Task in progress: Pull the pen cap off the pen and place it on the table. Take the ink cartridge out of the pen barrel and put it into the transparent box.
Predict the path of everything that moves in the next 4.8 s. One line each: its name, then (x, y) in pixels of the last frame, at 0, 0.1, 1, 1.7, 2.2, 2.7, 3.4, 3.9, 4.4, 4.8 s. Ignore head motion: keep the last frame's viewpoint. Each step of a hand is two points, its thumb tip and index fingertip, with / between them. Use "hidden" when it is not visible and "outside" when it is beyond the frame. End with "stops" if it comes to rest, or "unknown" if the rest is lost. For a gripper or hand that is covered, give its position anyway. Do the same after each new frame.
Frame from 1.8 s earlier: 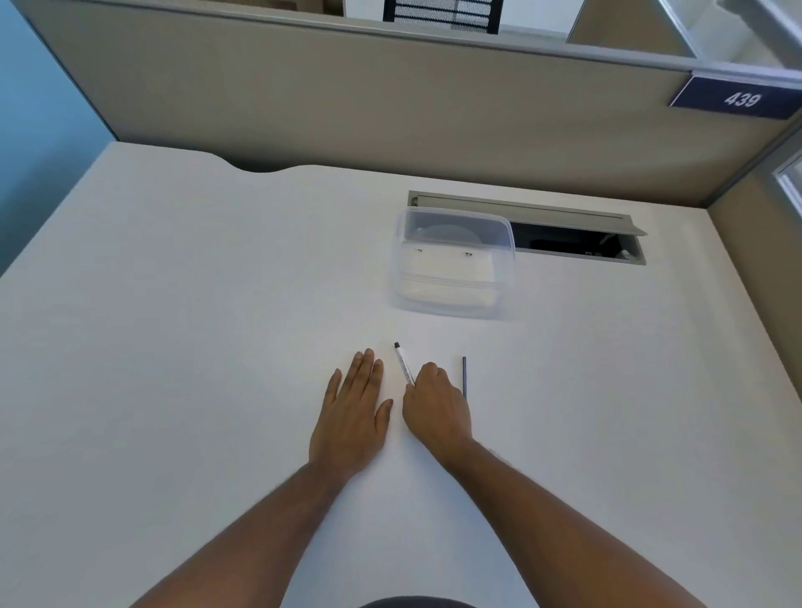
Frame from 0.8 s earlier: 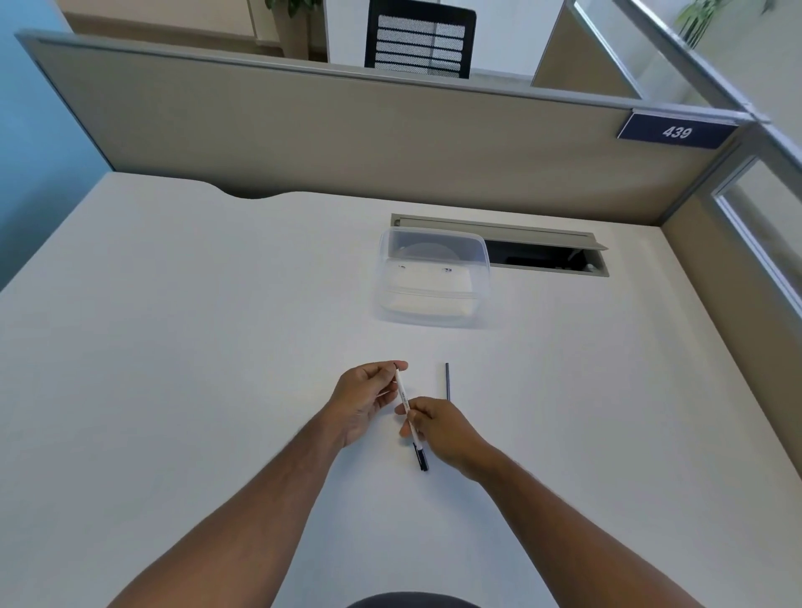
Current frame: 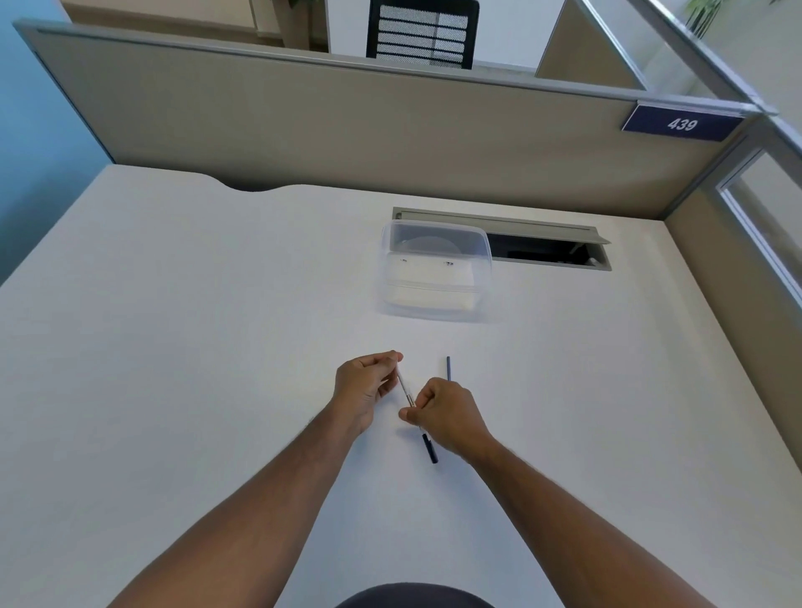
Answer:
white pen barrel with black end: (414, 409) (414, 408) (417, 408) (434, 416) (438, 378) (444, 352) (483, 314) (422, 393) (406, 395) (384, 400)
left hand: (395, 360)/(399, 357) (397, 359)/(402, 357) (401, 356)/(405, 358) (391, 366)/(390, 371) (357, 385)/(369, 365) stops
right hand: (403, 412)/(422, 412) (401, 409)/(422, 408) (410, 398)/(416, 410) (433, 393)/(430, 394) (445, 379)/(432, 367) (438, 358)/(437, 375) (467, 318)/(460, 325) (434, 408)/(413, 370) (425, 421)/(403, 378) (404, 422)/(381, 380)

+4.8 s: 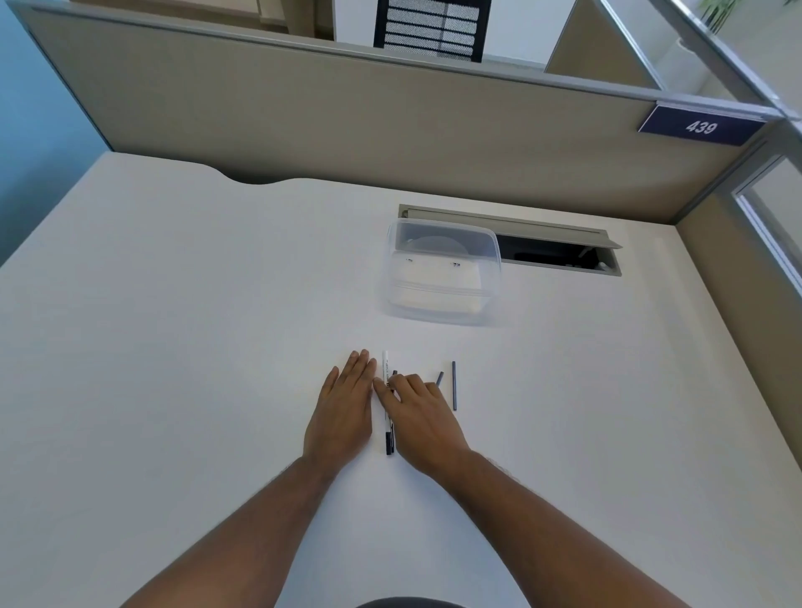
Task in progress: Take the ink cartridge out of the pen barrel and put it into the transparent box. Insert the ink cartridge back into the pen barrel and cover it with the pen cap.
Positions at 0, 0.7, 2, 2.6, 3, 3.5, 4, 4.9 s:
white pen barrel with black end: (387, 405) (417, 406) stops
blue ink cartridge: (439, 380) (439, 380) (440, 379) (451, 267) (451, 238) (446, 274) (441, 307) (441, 307)
blue ink cartridge: (454, 385) (454, 385) (454, 385) (454, 385) (454, 385) (454, 385) (456, 370) (427, 395)
right hand: (408, 429)/(385, 384) (435, 431)/(410, 390) (452, 389)/(450, 395) (463, 272)/(466, 276) (478, 243)/(463, 242) (461, 284)/(456, 279) (456, 383)/(465, 391) (430, 413)/(433, 417)

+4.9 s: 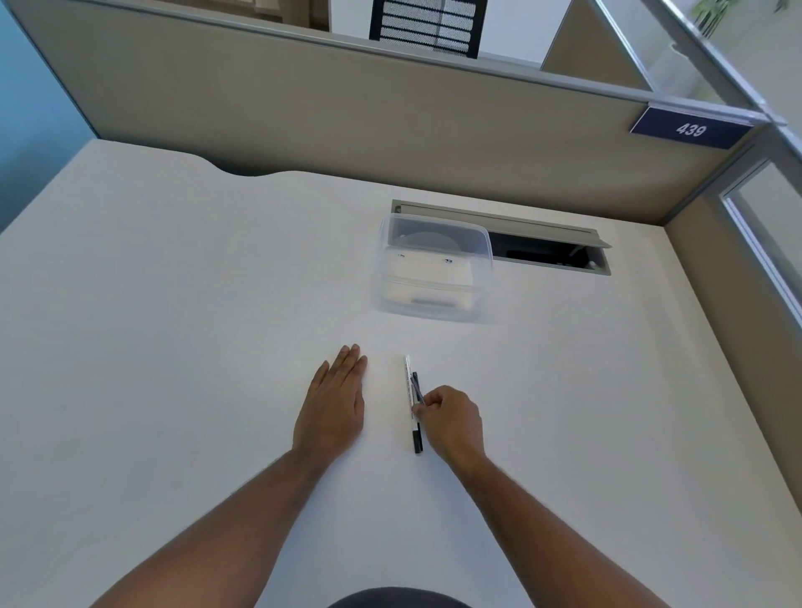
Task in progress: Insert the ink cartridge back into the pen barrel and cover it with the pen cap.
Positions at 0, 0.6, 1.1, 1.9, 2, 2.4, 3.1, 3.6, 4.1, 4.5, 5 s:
white pen barrel with black end: (412, 402) (402, 393) (387, 397) (404, 404) (404, 404) (402, 407) (394, 404) (401, 407) (403, 409) (404, 410) (409, 414)
small black pen cap: (417, 385) (417, 385) (417, 385) (417, 385) (417, 385) (417, 385) (431, 371) (442, 360) (428, 351) (428, 353) (427, 361)
blue ink cartridge: (416, 389) (407, 395) (412, 388) (440, 339) (440, 340) (434, 351) hidden hidden hidden hidden hidden
left hand: (353, 385)/(361, 361) (373, 375)/(370, 359) (395, 387)/(396, 379) (414, 398)/(419, 394) (414, 397)/(419, 394) (416, 398)/(420, 393) (408, 394)/(410, 386) (413, 399)/(415, 390) (416, 399)/(418, 391) (413, 401)/(420, 394) (416, 403)/(423, 396)
right hand: (420, 408)/(423, 412) (409, 408)/(410, 420) (408, 389)/(409, 398) (436, 328)/(429, 332) (438, 329)/(429, 334) (432, 348)/(432, 324) (429, 411)/(415, 401) (451, 351)/(440, 339) (443, 340)/(433, 332) (436, 339)/(426, 330) (433, 349)/(426, 340)

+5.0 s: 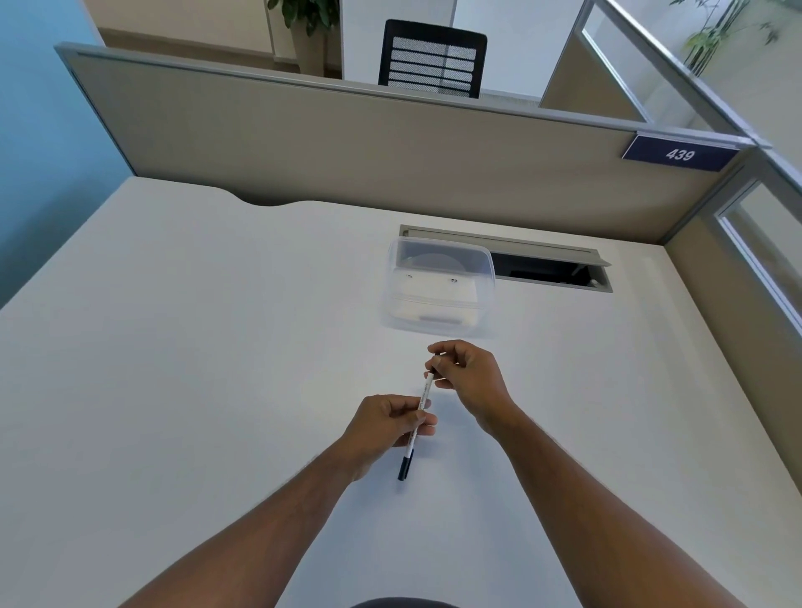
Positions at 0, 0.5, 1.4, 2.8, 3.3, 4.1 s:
white pen barrel with black end: (416, 424) (417, 426) (419, 421) (421, 415) (414, 402) (423, 406)
small black pen cap: (432, 371) (432, 373) (432, 366) (428, 358) (411, 348) (422, 361)
left hand: (422, 412)/(429, 406) (424, 412)/(431, 407) (423, 409)/(432, 404) (428, 396)/(433, 398) (421, 390)/(421, 389) (388, 399)/(391, 373)
right hand: (438, 360)/(431, 352) (433, 366)/(428, 369) (436, 360)/(425, 362) (436, 364)/(432, 371) (414, 421)/(425, 422) (426, 414)/(435, 416)

